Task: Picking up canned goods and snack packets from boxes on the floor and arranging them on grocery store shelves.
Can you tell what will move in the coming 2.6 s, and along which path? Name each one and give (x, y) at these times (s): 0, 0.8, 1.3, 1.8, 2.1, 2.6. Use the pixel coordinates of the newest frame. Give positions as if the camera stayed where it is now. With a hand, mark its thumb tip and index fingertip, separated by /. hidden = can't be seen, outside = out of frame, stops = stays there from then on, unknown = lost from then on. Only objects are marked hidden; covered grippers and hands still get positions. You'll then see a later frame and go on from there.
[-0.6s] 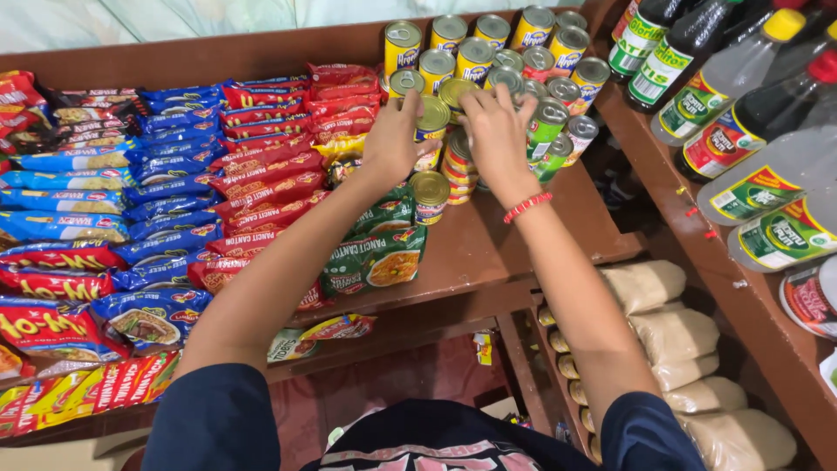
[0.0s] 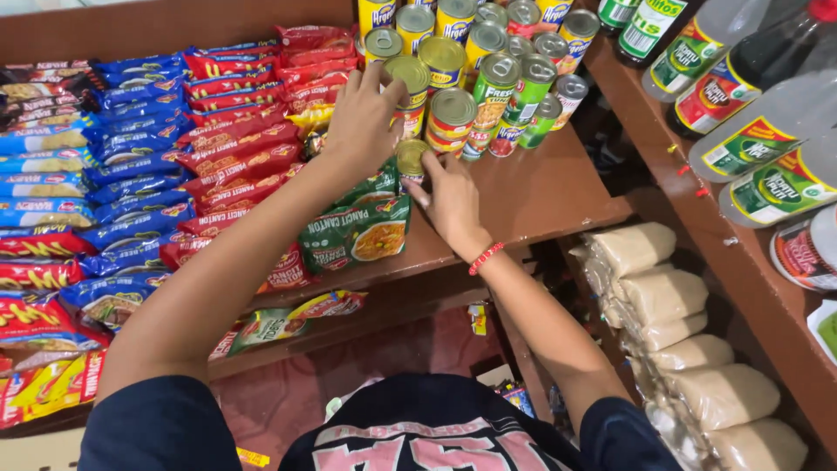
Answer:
yellow-label can with gold lid: (413, 161) (437, 42) stops
yellow-label can with gold lid: hidden (410, 171) (412, 172) (413, 173) (426, 146) (398, 60)
left hand: (397, 123)/(401, 101) (399, 106)/(392, 53) (397, 101)/(391, 60) (397, 101)/(388, 61) (399, 101)/(384, 49) (395, 100)/(374, 33)
right hand: (407, 181)/(425, 162) (432, 53)/(459, 28) (414, 168)/(423, 154) (417, 201)/(425, 169) (418, 172)/(442, 152) (410, 78)/(419, 57)

